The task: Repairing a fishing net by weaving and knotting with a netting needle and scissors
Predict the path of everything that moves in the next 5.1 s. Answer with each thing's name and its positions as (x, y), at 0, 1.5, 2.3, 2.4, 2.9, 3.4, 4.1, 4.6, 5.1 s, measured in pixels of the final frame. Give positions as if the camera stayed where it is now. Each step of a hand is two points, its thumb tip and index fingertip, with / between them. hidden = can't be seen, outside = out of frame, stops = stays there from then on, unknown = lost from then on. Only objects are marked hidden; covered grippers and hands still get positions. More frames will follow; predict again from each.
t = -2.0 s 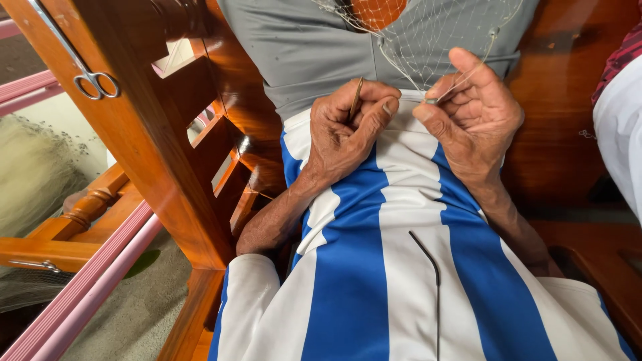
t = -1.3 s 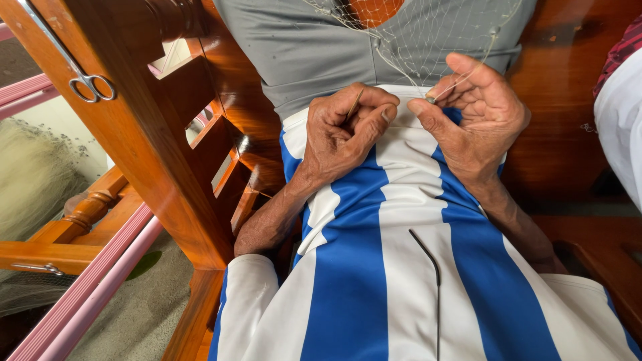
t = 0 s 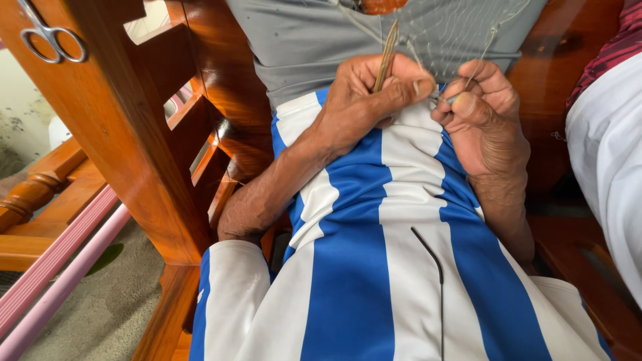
wooden netting needle: (385, 62) (356, 69) (357, 73) (358, 76) (362, 89) (360, 93) (410, 178) (372, 102) (361, 82)
fishing net with sinkers: (446, 35) (443, 16) (439, 22) (439, 21) (433, 26) (450, 23) (452, 26) (445, 9) (461, 20)
left hand: (424, 83)/(427, 93) (401, 86)/(402, 92) (400, 94)/(397, 105) (400, 100)/(397, 110) (397, 121)/(382, 132) (402, 112)/(402, 126) (415, 177)/(431, 177) (426, 107)/(434, 101) (410, 100)/(407, 108)
right hand: (459, 102)/(463, 71) (454, 102)/(451, 58) (449, 82)/(447, 57) (450, 78)/(444, 55) (444, 85)/(460, 14) (448, 112)/(498, 18) (455, 121)/(495, 23) (460, 76)/(433, 67) (500, 90)/(491, 61)

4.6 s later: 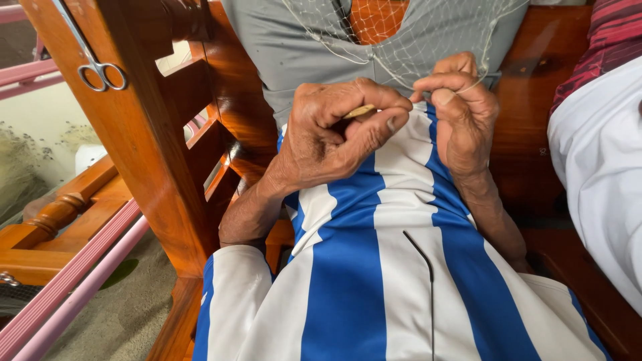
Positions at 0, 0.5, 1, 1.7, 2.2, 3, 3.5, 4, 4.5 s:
wooden netting needle: (358, 112) (351, 98) (339, 121) (340, 130) (363, 71) (368, 59) (376, 88) (356, 65) (358, 58)
fishing net with sinkers: (421, 38) (437, 46) (432, 54) (426, 56) (435, 49) (439, 47) (435, 43) (433, 26) (430, 21)
left hand: (402, 114)/(410, 110) (393, 111)/(393, 119) (377, 140)/(380, 141) (381, 150)/(379, 154) (409, 82)/(415, 77) (406, 56)/(412, 54) (413, 67)/(410, 48) (390, 57)/(389, 43) (394, 51)/(397, 54)
right hand: (439, 92)/(416, 86) (475, 103)/(466, 79) (481, 118)/(450, 76) (453, 103)/(438, 99) (442, 123)/(445, 95) (434, 123)/(446, 77) (417, 101)/(418, 89) (436, 103)/(435, 105) (435, 111)/(432, 110)

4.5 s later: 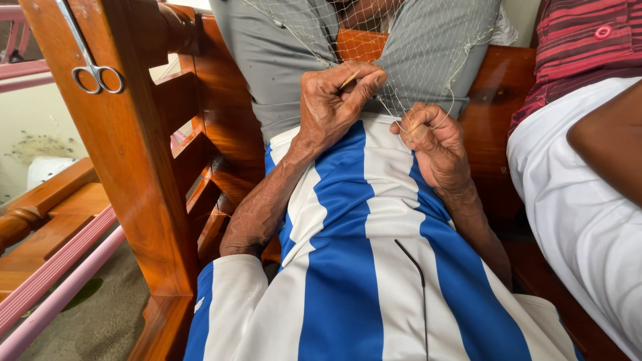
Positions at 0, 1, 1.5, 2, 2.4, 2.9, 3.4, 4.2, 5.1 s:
wooden netting needle: (349, 80) (340, 136) (335, 139) (318, 135) (309, 119) (329, 75) (306, 126) (345, 136) (316, 107)
fishing net with sinkers: (411, 52) (388, 48) (389, 53) (390, 56) (391, 53) (393, 61) (393, 69) (402, 39) (411, 69)
left hand: (381, 75)/(383, 78) (387, 119)/(391, 116) (379, 118)/(383, 117) (357, 112)/(360, 113) (354, 100)/(355, 104) (372, 68)/(369, 68) (353, 102)/(357, 102) (395, 109)/(398, 109) (359, 95)/(354, 102)
right hand: (416, 129)/(413, 128) (418, 123)/(400, 105) (389, 122)/(394, 116) (392, 125)/(397, 117) (411, 121)/(396, 106) (420, 121)/(386, 123) (395, 132)/(399, 127) (427, 113)/(412, 92) (412, 138)/(423, 104)

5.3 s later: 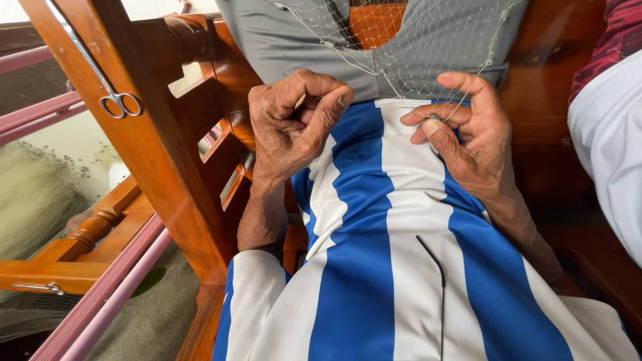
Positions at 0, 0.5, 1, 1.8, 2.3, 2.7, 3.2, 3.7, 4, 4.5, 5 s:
wooden netting needle: (300, 102) (389, 157) (478, 213) (471, 185) (386, 107) (394, 93) (397, 96) (426, 128) (451, 149) (451, 159) (604, 262)
fishing net with sinkers: (421, 45) (419, 40) (414, 30) (415, 36) (415, 34) (422, 31) (420, 33) (409, 27) (406, 32) (396, 28) (390, 23)
left hand: (349, 89)/(344, 99) (403, 121)/(401, 127) (476, 178)/(475, 177) (459, 176)/(483, 133) (387, 81)/(403, 66) (384, 69)/(401, 53) (386, 69)/(406, 55) (391, 112)/(422, 74) (419, 161)/(444, 116) (441, 173)/(465, 156) (569, 213)/(595, 224)
right hand: (426, 122)/(442, 87) (434, 117)/(447, 110) (422, 137)/(462, 99) (444, 115)/(454, 100) (433, 123)/(446, 96) (435, 123)/(443, 94) (431, 124)/(438, 96) (424, 134)/(436, 106) (415, 132)/(434, 110) (416, 124)/(435, 96) (422, 117)/(432, 93)

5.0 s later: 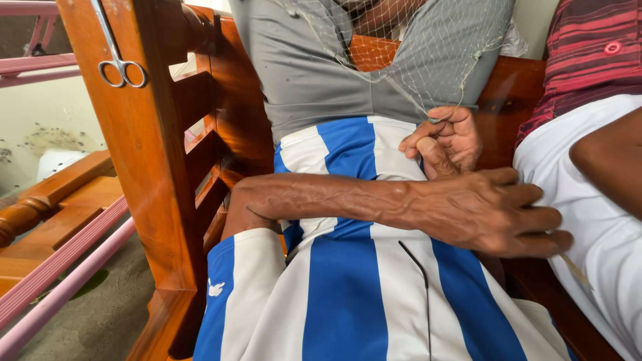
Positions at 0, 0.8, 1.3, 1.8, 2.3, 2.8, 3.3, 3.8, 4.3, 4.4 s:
wooden netting needle: (572, 267) hidden hidden (386, 122) (404, 129) (406, 133) (448, 131) (500, 226) (415, 158) (404, 152)
fishing net with sinkers: (406, 52) (408, 44) (413, 65) (421, 70) (415, 71) (409, 65) (415, 54) (392, 50) (407, 52) (405, 52)
left hand: (545, 226)/(565, 235) (583, 198)/(573, 202) (369, 150)/(361, 150) (415, 140)/(415, 147) (394, 134)/(400, 133) (400, 136)/(401, 133) (438, 135)/(443, 124) (466, 197)/(484, 198) (402, 180)/(414, 156) (396, 171)/(406, 150)
right hand: (423, 137)/(433, 117) (432, 128)/(438, 117) (422, 137)/(450, 134) (423, 130)/(446, 136) (429, 139)/(449, 140) (420, 147)/(442, 147) (413, 153)/(434, 149) (400, 139)/(408, 138) (461, 120)/(441, 129) (461, 122)/(445, 130)

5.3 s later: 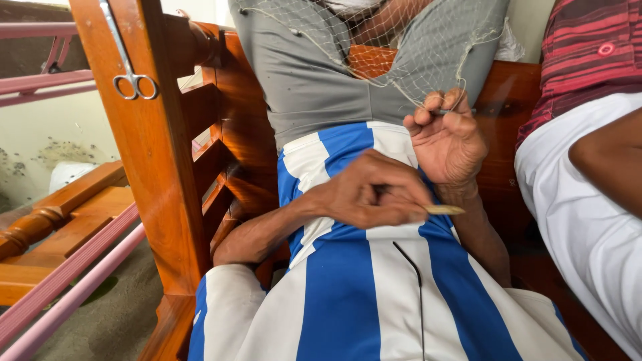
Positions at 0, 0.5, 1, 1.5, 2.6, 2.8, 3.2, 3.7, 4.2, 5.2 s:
wooden netting needle: (433, 210) (507, 238) (423, 126) (420, 132) (430, 115) (428, 103) (419, 124) (407, 149) (395, 174) (464, 192)
fishing net with sinkers: (406, 48) (404, 55) (415, 54) (412, 59) (410, 57) (411, 60) (411, 71) (411, 80) (411, 79) (426, 77)
left hand: (429, 215)/(437, 211) (496, 239)/(496, 241) (413, 139)/(415, 133) (409, 145)/(411, 140) (425, 130)/(428, 104) (431, 123)/(433, 98) (378, 185)/(377, 193) (400, 167)/(412, 168) (412, 179)/(424, 179) (471, 197)/(464, 161)
right hand: (449, 113)/(449, 107) (461, 112)/(446, 116) (490, 109)/(458, 115) (475, 119)/(459, 128) (440, 122)/(441, 126) (432, 128)/(443, 128) (429, 133)/(437, 129) (427, 138)/(434, 136) (418, 141)/(429, 135) (450, 142)/(445, 142)

